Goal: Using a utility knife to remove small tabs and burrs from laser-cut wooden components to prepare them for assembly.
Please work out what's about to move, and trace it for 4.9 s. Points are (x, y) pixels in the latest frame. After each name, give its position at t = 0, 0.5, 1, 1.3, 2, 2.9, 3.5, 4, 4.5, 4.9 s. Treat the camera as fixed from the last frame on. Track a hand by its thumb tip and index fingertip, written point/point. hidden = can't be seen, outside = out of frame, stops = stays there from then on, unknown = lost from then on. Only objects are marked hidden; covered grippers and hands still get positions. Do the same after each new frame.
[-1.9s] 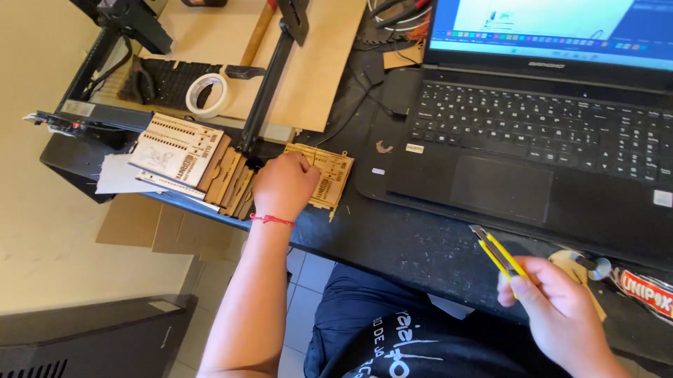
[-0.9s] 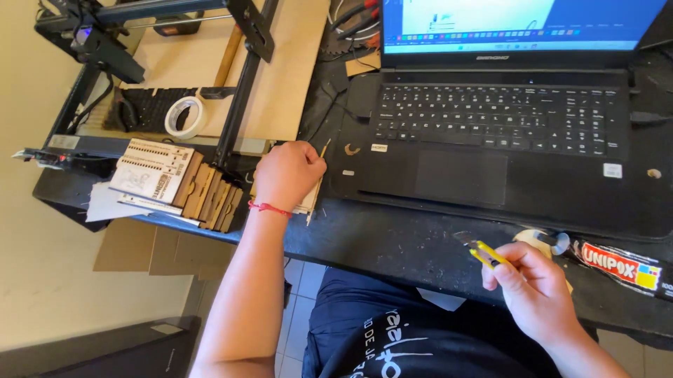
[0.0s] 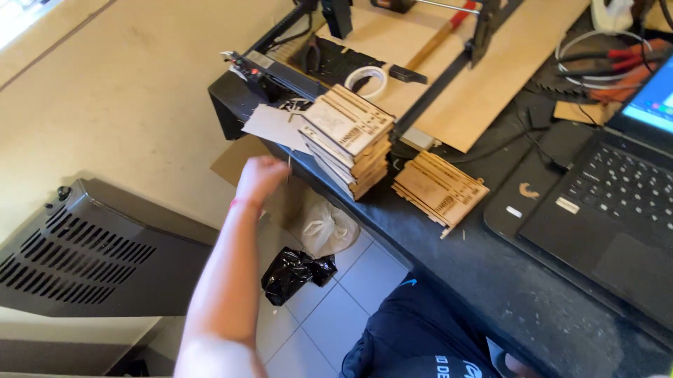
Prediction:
yellow utility knife: hidden hidden outside outside (608, 351) (637, 377) stops
engraved wooden panel with attached side strip: (442, 189) (442, 189) (442, 189) (447, 196) (529, 288) (566, 365) (584, 370) (586, 369) (588, 372) (589, 377)
left hand: (288, 174)/(287, 178) (278, 128)/(277, 124) (421, 202)/(467, 179) (428, 202)/(482, 179) (534, 342)/(542, 234) (593, 344)/(610, 340) (592, 359)/(607, 365) (584, 347)/(612, 363) (591, 364)/(605, 369) (585, 358)/(601, 366)

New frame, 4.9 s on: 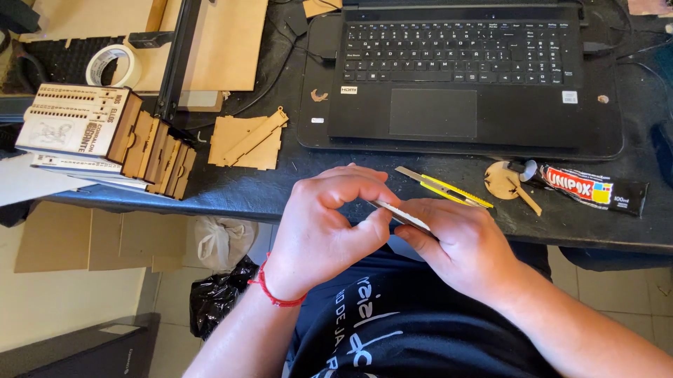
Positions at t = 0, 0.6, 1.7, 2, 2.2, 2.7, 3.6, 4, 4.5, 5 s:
engraved wooden panel with attached side strip: (405, 218) (413, 219) (374, 224) (355, 237) (349, 234) (242, 236) (279, 246) (326, 210) (335, 207) (338, 205)
long dark wooden strip: hidden hidden (402, 185) (382, 190) (377, 187) (328, 202) (263, 105) (281, 89) stops
left hand: (381, 209)/(392, 207) (379, 214)/(402, 206) (320, 202)/(331, 197) (306, 201)/(323, 197) (296, 198)/(315, 192) (195, 215)/(203, 210) (237, 228)/(247, 219) (278, 206)/(282, 193) (318, 185)/(293, 162) (294, 177)/(293, 170)
right hand: (399, 232)/(391, 210) (406, 235)/(398, 211) (382, 209)/(375, 233) (368, 201)/(371, 246) (365, 201)/(359, 235) (334, 202)/(324, 200) (270, 104)/(255, 92) (347, 229)/(341, 215) (355, 223)/(369, 237) (358, 223)/(365, 240)

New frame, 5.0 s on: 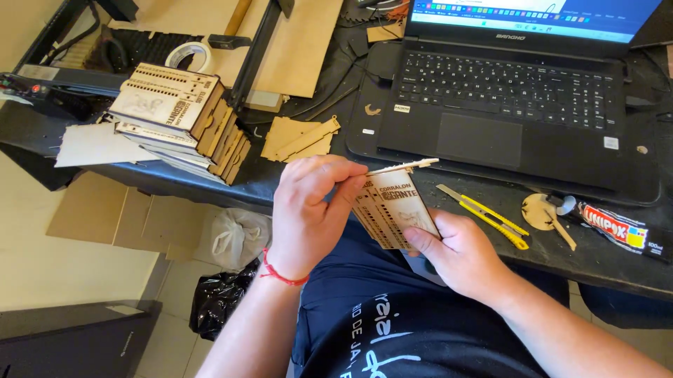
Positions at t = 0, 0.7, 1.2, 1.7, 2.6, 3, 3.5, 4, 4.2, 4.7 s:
engraved wooden panel with attached side strip: (393, 207) (398, 194) (416, 193) (417, 198) (421, 193) (429, 186) (430, 184) (421, 192) stops
thin white strand of dried glue: hidden hidden (348, 107) (352, 113) (358, 124) stops
left hand: (363, 173)/(364, 166) (342, 159)/(342, 159) (338, 108)/(342, 102) (351, 117)/(366, 107) (341, 183)/(344, 152) (401, 218)/(409, 209) (395, 213)/(404, 200) (388, 207)/(387, 202) stops
right hand: (405, 228)/(408, 245) (409, 212)/(409, 220) (423, 213)/(417, 222) (427, 217)/(421, 232) (429, 212)/(422, 225) (438, 204)/(428, 203) (437, 203)/(428, 198) (429, 205)/(432, 217) (428, 206)/(430, 215) (427, 208)/(431, 212)

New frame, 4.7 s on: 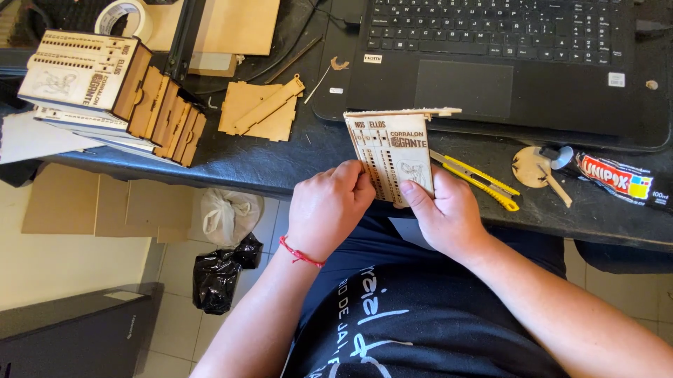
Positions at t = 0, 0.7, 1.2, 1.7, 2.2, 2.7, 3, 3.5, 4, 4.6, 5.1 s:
engraved wooden panel with attached side strip: (392, 158) (391, 156) (389, 157) (389, 156) (403, 148) (400, 150) (399, 149) (402, 150) stops
thin white strand of dried glue: (318, 85) (318, 85) (318, 85) (318, 85) (318, 85) (318, 85) (318, 85) (318, 84) (320, 86) (320, 134) (327, 139)
left hand: (360, 174)/(358, 176) (362, 170)/(359, 168) (370, 176)/(357, 172) (341, 163)/(342, 171) (269, 89)/(279, 87) (342, 103)/(347, 99) (313, 83)/(316, 77) (313, 104)/(317, 80) (306, 101)/(311, 95) (301, 141)/(309, 139) (291, 163)/(304, 155)
right hand: (402, 177)/(409, 180) (401, 174)/(406, 176) (401, 174)/(405, 180) (400, 176)/(404, 178) (405, 171)/(402, 174) (403, 173)/(397, 169) (403, 173)/(395, 162) (402, 174)/(396, 169) (406, 175)/(399, 168) stops

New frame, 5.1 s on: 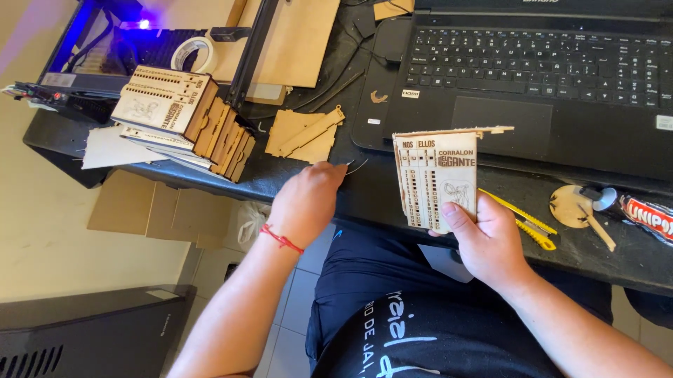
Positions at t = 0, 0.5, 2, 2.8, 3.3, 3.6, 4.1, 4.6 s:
yellow utility knife: (520, 220) (520, 220) (520, 220) (520, 220) (520, 220) (520, 220) (508, 217) (497, 214)
engraved wooden panel with attached side strip: (436, 182) (437, 181) (428, 188) (425, 187) (425, 184) (426, 178) (418, 199) (405, 203)
left hand: (326, 186)/(339, 179) (348, 167)/(351, 166) (404, 186)/(398, 202) (405, 184)/(399, 209) (393, 184)/(396, 203) (387, 177)/(401, 177) (387, 190)/(387, 183) (375, 192)/(348, 207)
right hand: (437, 204)/(430, 194) (444, 203)/(435, 196) (434, 207)/(432, 207) (434, 206)/(431, 200) (436, 207)/(428, 200) (438, 201)/(431, 192) (441, 209)/(439, 195) (505, 229)/(506, 204)

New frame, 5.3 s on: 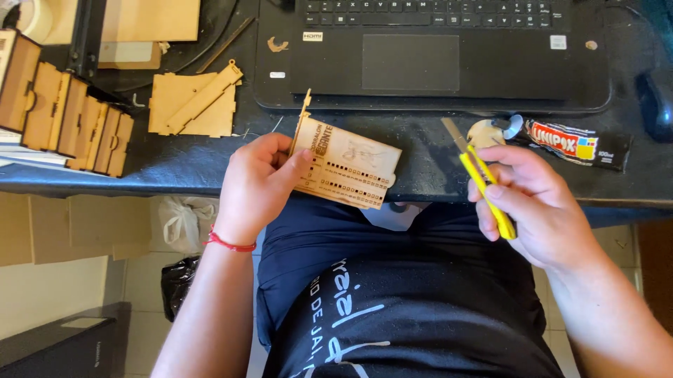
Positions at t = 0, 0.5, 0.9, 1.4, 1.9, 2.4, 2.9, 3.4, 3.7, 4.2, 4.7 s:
yellow utility knife: (484, 184) (515, 164) (490, 181) (500, 200) (484, 170) (467, 173) (471, 173) (457, 175) (461, 175) (479, 147) (478, 145)
engraved wooden panel with attached side strip: (343, 163) (354, 161) (347, 151) (352, 155) (356, 163) stops
left hand: (306, 154)/(294, 170) (303, 153)/(310, 149) (282, 148)/(309, 140) (315, 147)/(306, 114) (333, 144)/(316, 126) stops
right hand: (490, 192)/(478, 158) (517, 184)/(531, 146) (495, 194)/(504, 165) (492, 228)/(497, 198) (461, 173)/(450, 156) (448, 178)/(440, 160) (455, 181)/(444, 164) (446, 183)/(437, 167) (448, 181)/(439, 166) (454, 166)/(449, 155) (451, 164)/(446, 154)

